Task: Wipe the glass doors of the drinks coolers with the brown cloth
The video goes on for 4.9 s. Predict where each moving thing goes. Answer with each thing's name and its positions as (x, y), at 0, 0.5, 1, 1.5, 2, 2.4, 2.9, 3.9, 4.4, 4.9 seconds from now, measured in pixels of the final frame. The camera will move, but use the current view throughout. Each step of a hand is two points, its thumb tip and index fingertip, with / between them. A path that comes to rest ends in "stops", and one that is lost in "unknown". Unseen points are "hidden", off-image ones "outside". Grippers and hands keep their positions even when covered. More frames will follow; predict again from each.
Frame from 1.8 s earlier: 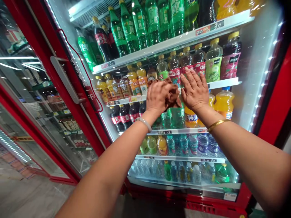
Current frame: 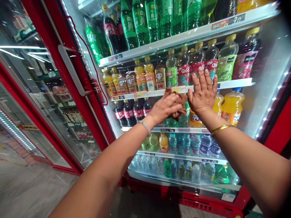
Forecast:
brown cloth: (177, 105) (171, 95) (168, 95) (178, 104) (177, 101) (182, 116) (184, 95) (159, 103) (154, 112) (160, 123)
left hand: (175, 108)/(181, 106) (168, 98)/(174, 92) (167, 100)/(171, 93) (177, 108)/(182, 102) (177, 104)/(181, 97) (182, 119)/(187, 117) (179, 99)/(185, 93) (160, 109)/(162, 103) (155, 118)/(155, 111) (159, 127)/(157, 120)
right hand: (189, 90)/(193, 72) (188, 91)/(193, 73) (188, 90)/(193, 72) (189, 90)/(193, 72) (189, 90)/(192, 73) (189, 89)/(192, 73) (189, 88)/(190, 74) (170, 103)/(173, 90) stops

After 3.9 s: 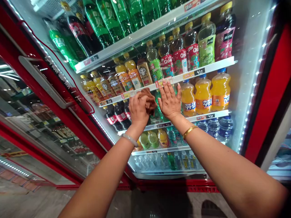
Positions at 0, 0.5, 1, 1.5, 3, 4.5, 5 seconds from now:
brown cloth: (147, 101) (145, 111) (153, 121) (142, 114) (113, 90) (141, 120) (154, 133)
left hand: (150, 107)/(150, 100) (147, 117)/(146, 110) (153, 125)/(150, 118) (142, 118)/(138, 111) (121, 104)/(118, 95) (130, 124)/(125, 116) (145, 137)/(143, 127)
right hand: (159, 99)/(159, 84) (159, 100)/(159, 85) (160, 100)/(159, 85) (160, 100)/(159, 86) (112, 90)/(114, 85) (144, 121)/(143, 119) (157, 132)/(154, 133)

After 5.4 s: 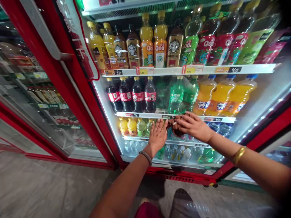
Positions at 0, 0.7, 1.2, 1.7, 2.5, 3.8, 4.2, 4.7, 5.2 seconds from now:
brown cloth: (178, 126) (198, 111) (220, 105) (242, 103) (270, 108) outside hidden outside hidden
left hand: (164, 132)/(167, 120) (191, 127)/(190, 116) (208, 126)/(209, 116) (219, 124)/(224, 107) (252, 126)/(263, 109) outside unknown
right hand: (181, 126)/(176, 127) (210, 115)/(207, 114) (232, 109)/(227, 107) (252, 106)/(247, 103) (269, 115)/(263, 113) outside unknown

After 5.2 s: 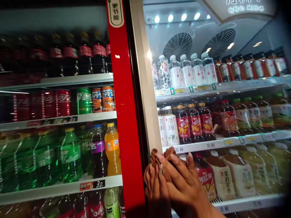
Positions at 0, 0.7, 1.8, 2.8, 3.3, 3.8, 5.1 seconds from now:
brown cloth: (157, 160) (168, 116) (183, 73) (218, 70) (218, 67) (219, 64) (224, 64)
left hand: (179, 193)/(161, 172) (186, 143)/(161, 123) (201, 81)/(179, 64) (196, 67)/(192, 52) unknown
right hand: (169, 178)/(159, 175) (169, 135)/(158, 126) (175, 86)/(166, 70) (229, 64)/(210, 80) unknown

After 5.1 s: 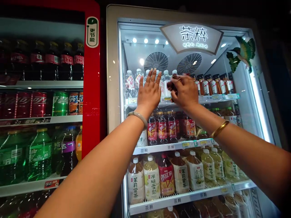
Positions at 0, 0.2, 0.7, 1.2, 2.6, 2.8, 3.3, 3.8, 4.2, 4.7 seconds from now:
brown cloth: (175, 85) (176, 79) (197, 79) (214, 76) hidden (235, 85) (246, 94) (245, 96) (248, 101) (248, 102)
left hand: (159, 89)/(161, 73) (161, 87)/(161, 75) (185, 81)/(182, 69) (199, 84)/(199, 72) (220, 89)/(217, 77) (232, 92)/(229, 81) (239, 99)/(237, 87) (243, 106)/(240, 94) stops
right hand: (172, 90)/(170, 80) (174, 83)/(169, 80) (196, 81)/(191, 77) (210, 78)/(207, 73) unknown

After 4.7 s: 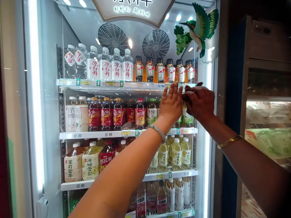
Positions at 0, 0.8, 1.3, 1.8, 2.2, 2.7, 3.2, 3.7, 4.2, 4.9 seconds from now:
brown cloth: (190, 96) (170, 108) (151, 102) (148, 97) (132, 98) (121, 94) (113, 94) (94, 105) (71, 116) (75, 131)
left hand: (180, 100)/(181, 87) (160, 109)/(161, 94) (142, 109)/(144, 94) (132, 108)/(132, 93) (120, 108)/(119, 92) (109, 109)/(110, 94) (94, 111)/(94, 95) (76, 113)/(74, 96) (60, 124)/(56, 107) (62, 154)/(56, 138)
right hand: (186, 100)/(185, 94) (164, 111)/(163, 106) (146, 107)/(145, 102) (143, 104)/(141, 98) (128, 106)/(127, 101) (115, 101)/(115, 96) (107, 101)/(108, 95) (88, 109)/(85, 104) (62, 121)/(60, 118) (66, 143)/(58, 140)

